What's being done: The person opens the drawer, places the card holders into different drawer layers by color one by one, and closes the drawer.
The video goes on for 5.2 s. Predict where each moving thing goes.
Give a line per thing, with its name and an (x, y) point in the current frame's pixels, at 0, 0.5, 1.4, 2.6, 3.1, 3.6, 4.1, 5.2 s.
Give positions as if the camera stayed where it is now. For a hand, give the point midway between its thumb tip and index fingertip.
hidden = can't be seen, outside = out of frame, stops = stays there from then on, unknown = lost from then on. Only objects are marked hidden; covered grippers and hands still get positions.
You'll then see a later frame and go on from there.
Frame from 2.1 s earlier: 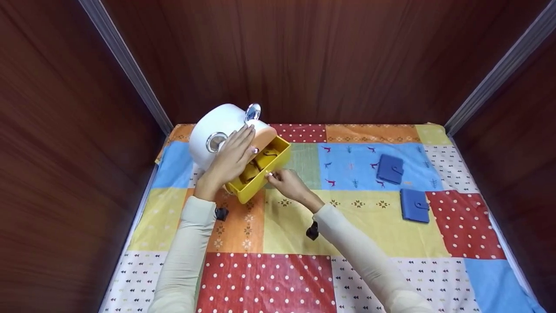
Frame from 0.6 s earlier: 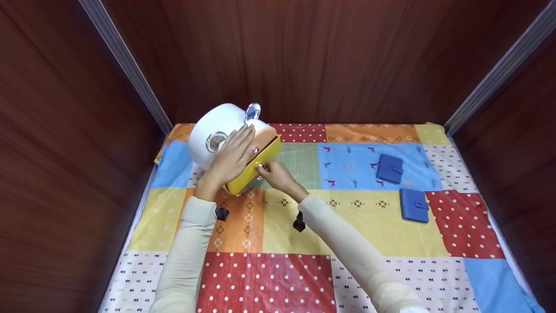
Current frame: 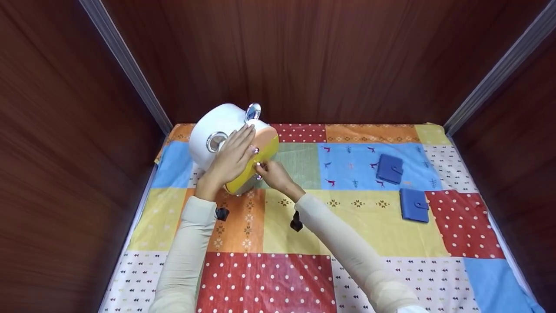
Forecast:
gray-green drawer: (250, 183) (250, 183) (250, 183) (254, 179) (257, 177) (259, 177) (262, 178) (266, 182)
right hand: (260, 164) (259, 163) (265, 174) (262, 176) (264, 177) (268, 180) (272, 184) (282, 192)

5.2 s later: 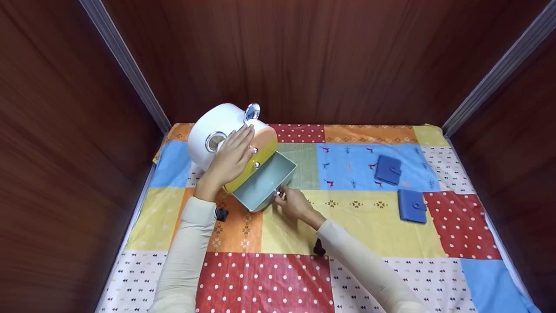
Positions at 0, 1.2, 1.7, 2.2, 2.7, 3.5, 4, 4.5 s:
right hand: (281, 193) (288, 202) (290, 203) (290, 205) (291, 204) (291, 204) (293, 204) (301, 198)

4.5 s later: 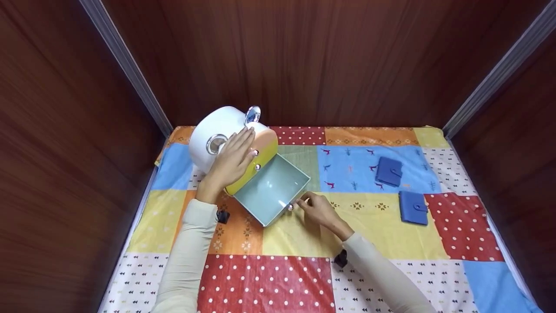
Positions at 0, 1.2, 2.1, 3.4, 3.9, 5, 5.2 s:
right hand: (302, 200) (325, 184) (348, 170) (385, 160) (397, 161) (401, 172) (399, 173)

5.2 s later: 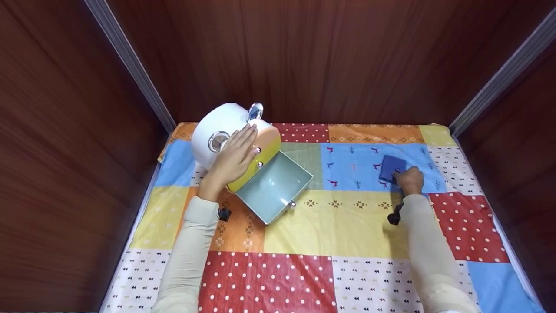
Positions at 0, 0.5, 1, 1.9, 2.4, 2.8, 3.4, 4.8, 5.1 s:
blue card holder: (393, 170) (392, 169) (392, 169) (393, 170) (391, 169) (388, 169) (384, 165) (374, 158) (370, 157)
right hand: (404, 171) (400, 174) (406, 170) (407, 167) (406, 167) (402, 164) (397, 162) (389, 153) (386, 152)

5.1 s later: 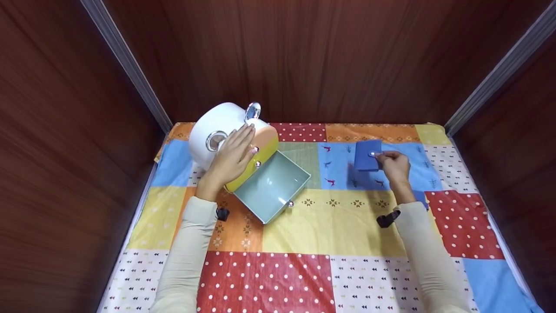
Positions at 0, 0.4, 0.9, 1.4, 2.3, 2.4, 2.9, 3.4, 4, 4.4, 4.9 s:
blue card holder: (367, 156) (365, 154) (359, 153) (352, 152) (342, 150) (340, 150) (333, 150) (324, 151) (313, 153) (307, 155) (297, 159)
right hand: (382, 151) (380, 149) (373, 147) (368, 147) (357, 143) (356, 143) (348, 143) (339, 145) (328, 147) (322, 149) (312, 153)

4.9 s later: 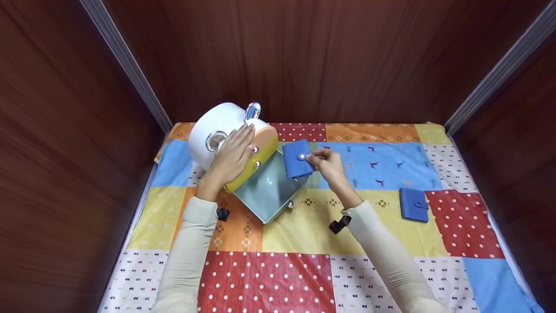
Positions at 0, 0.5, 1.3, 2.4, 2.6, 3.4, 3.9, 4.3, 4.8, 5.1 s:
blue card holder: (297, 159) (290, 163) (280, 170) (271, 183) (268, 185) (264, 192) (266, 193) (270, 195) stops
right hand: (312, 153) (304, 157) (294, 164) (283, 176) (281, 179) (276, 184) (278, 183) (281, 182) (286, 178) (300, 171)

